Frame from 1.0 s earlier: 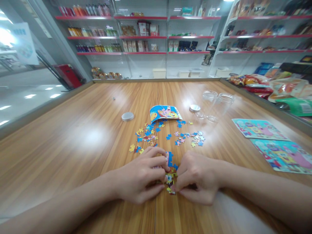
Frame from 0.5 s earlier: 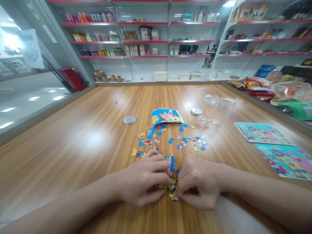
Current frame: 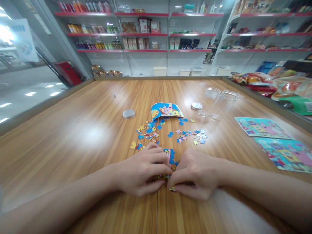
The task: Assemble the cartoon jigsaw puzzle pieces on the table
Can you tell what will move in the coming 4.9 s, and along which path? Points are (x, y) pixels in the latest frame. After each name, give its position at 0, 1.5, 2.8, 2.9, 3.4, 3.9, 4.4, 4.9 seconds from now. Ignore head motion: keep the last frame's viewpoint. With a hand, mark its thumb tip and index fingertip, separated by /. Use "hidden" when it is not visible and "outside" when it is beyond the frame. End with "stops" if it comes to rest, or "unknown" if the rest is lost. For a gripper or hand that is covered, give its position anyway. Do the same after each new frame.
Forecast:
yellow jigsaw piece: (193, 121) (189, 124) (176, 164) (176, 166) (175, 168) (176, 179) stops
left hand: (163, 180)/(171, 179) (161, 173)/(171, 172) stops
right hand: (181, 187)/(176, 190) (191, 123)/(190, 124) (178, 163)/(177, 162) (180, 169)/(177, 163) (178, 170)/(175, 167) (179, 178)/(176, 177) (181, 178)/(177, 179) (182, 183)/(182, 186)

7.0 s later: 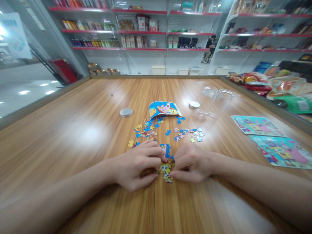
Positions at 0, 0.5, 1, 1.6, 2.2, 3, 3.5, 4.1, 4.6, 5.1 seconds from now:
left hand: (155, 175)/(158, 175) (157, 175)/(158, 175) (158, 174)/(157, 175) (157, 175)/(157, 175) (158, 175)/(158, 178) (155, 183)/(164, 179) (157, 184)/(167, 181) (162, 173)/(169, 171) (161, 175)/(170, 170) (151, 146)/(155, 145)
right hand: (173, 177)/(181, 180) (172, 181)/(173, 182) (175, 171)/(167, 171) (181, 177)/(171, 183) (179, 176)/(181, 179) (167, 165)/(178, 162) (172, 169)/(186, 167) (167, 177)/(177, 172) (168, 173)/(177, 171) (169, 162)/(173, 164)

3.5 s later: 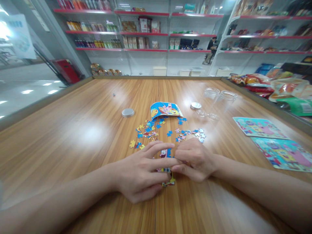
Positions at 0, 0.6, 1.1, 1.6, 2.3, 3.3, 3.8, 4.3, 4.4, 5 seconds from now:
left hand: (158, 184)/(168, 182) (163, 174)/(170, 172) (163, 175)/(172, 171) (153, 147)/(157, 145) (151, 139)/(155, 131) (151, 139)/(152, 138) (150, 138)/(151, 136) (153, 140)/(153, 139) stops
right hand: (173, 170)/(188, 168) (169, 177)/(179, 172) (169, 174)/(179, 172) (171, 163)/(174, 165) (173, 150)/(178, 156) (172, 151)/(173, 154) stops

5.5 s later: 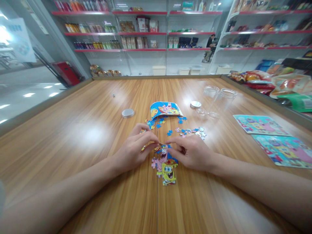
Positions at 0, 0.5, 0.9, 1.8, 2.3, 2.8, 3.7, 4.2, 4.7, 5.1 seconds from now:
orange and blue jigsaw piece: (158, 147) (158, 144) (157, 145) (166, 151) (165, 147) (166, 149) (166, 152) (166, 147) stops
left hand: (156, 145)/(158, 145) (155, 146)/(162, 143) (152, 142)/(156, 145) (161, 151)/(168, 149) (161, 152)/(164, 148) (163, 154)/(166, 149) (162, 157)/(164, 155) (164, 151)/(164, 147) (159, 147)/(161, 148) (161, 150)/(163, 152)
right hand: (169, 150)/(167, 146) (171, 151)/(172, 153) (172, 149)/(172, 153) (168, 155)/(167, 153) (170, 152)/(170, 153) (171, 151)/(170, 154) (168, 157)/(168, 153) (169, 149)/(173, 158) (168, 151)/(173, 158) (166, 154)/(168, 154)

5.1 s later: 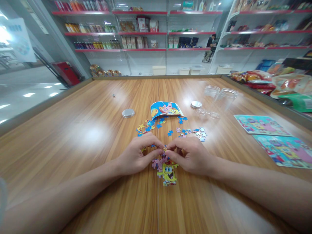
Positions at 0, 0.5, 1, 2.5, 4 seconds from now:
orange and blue jigsaw piece: (164, 149) (165, 146) (157, 139) hidden hidden
left hand: (162, 150)/(163, 152) (161, 149)/(166, 144) (156, 140)/(160, 137) (160, 149)/(163, 149) (159, 166)/(167, 165)
right hand: (167, 154)/(169, 154) (168, 150)/(172, 154) stops

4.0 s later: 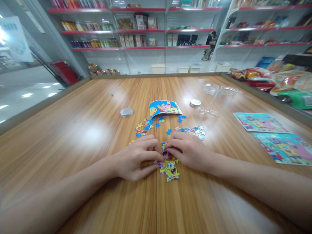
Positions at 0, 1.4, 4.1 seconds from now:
partly assembled cartoon jigsaw section: (168, 163) (168, 160) (170, 156)
left hand: (158, 165)/(166, 163) (159, 170)/(163, 162) (158, 155)/(157, 152)

